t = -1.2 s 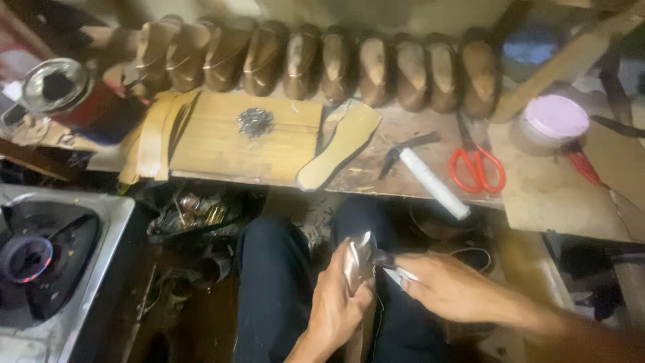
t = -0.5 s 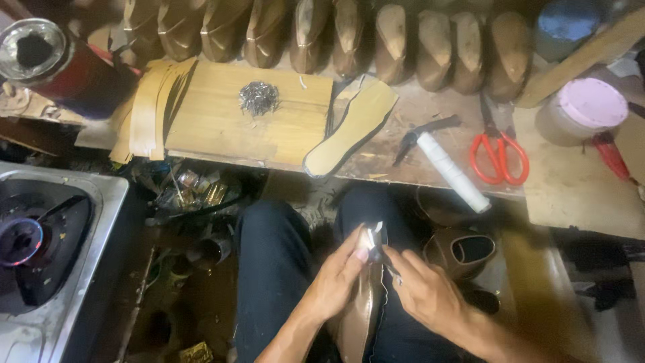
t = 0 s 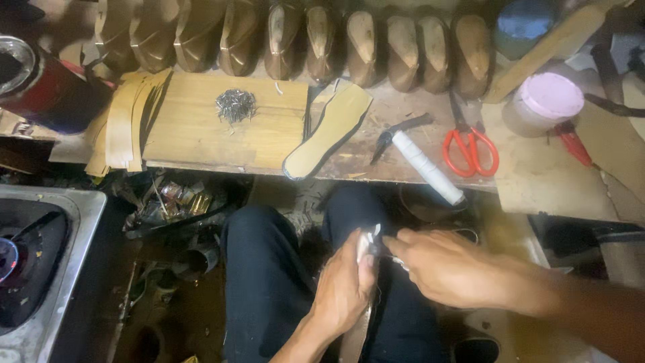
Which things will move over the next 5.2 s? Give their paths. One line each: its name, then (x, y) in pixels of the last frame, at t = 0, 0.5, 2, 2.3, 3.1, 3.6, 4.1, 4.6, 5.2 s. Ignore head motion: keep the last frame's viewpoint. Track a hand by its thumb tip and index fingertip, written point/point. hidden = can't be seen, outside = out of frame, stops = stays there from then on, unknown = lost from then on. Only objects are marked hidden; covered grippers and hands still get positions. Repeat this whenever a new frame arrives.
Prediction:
brown leather shoe on a last: (361, 298) (348, 296) (365, 315) (371, 316) (350, 306) (353, 314) (348, 309) (351, 313) (359, 319)
lasting pliers with white-wrapped handles: (394, 255) (375, 267) (410, 293) (411, 277) (377, 277) (391, 286) (385, 279) (381, 285) (401, 284)
left hand: (367, 255)/(360, 231) (346, 246)/(350, 229) (372, 276)/(365, 243) (382, 278)/(370, 243) (352, 253)/(358, 232) (357, 265)/(357, 242) (352, 269)/(356, 236) (355, 262)/(359, 239) (365, 281)/(360, 246)
right hand: (414, 270)/(388, 242) (376, 275)/(373, 244) (409, 308)/(395, 290) (441, 303)/(408, 262) (379, 290)/(379, 254) (396, 299)/(393, 293) (391, 289)/(384, 257) (388, 297)/(384, 263) (418, 307)/(391, 266)

